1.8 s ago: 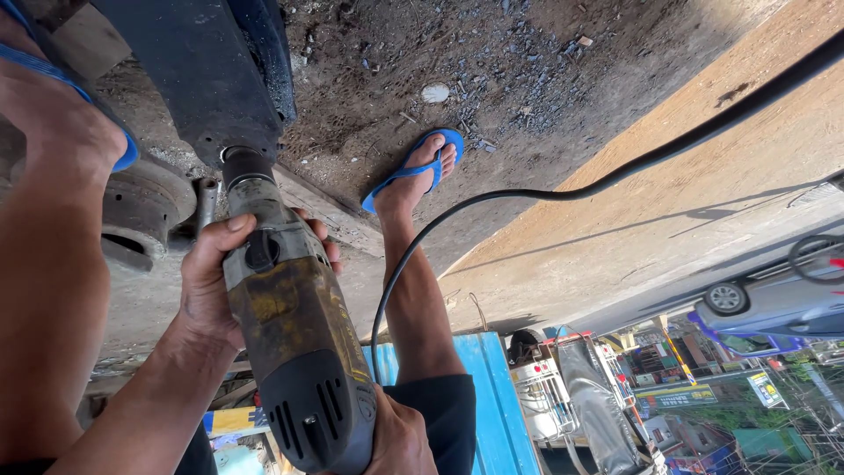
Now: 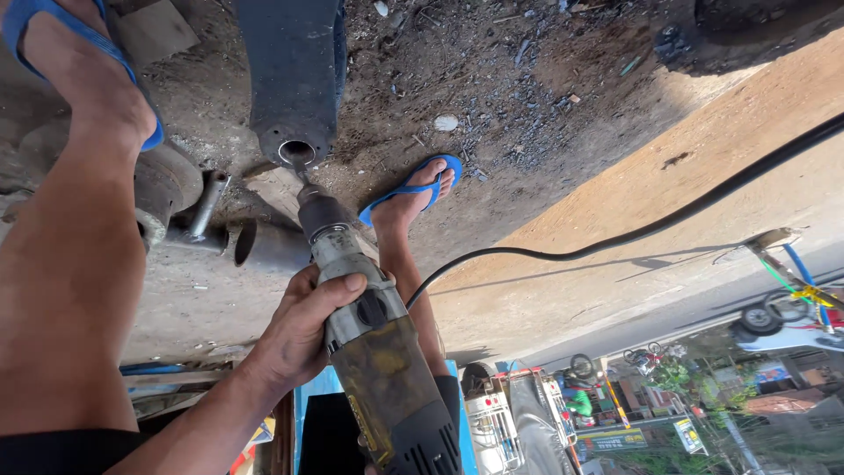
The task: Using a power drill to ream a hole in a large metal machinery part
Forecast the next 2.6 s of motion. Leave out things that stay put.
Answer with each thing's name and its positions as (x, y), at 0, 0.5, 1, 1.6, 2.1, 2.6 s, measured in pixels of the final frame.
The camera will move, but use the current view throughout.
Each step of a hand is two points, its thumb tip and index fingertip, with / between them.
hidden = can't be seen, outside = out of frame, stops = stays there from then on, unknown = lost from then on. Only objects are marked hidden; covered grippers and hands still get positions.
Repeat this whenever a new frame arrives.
yellow and black corded power drill: (376, 354) (345, 403) (365, 406) (318, 333) (285, 295) (297, 301)
left hand: (361, 279)/(372, 273) (341, 357)/(349, 294) (329, 334)/(343, 332) (276, 255)/(315, 256) (244, 220)/(285, 224) (264, 213)/(296, 217)

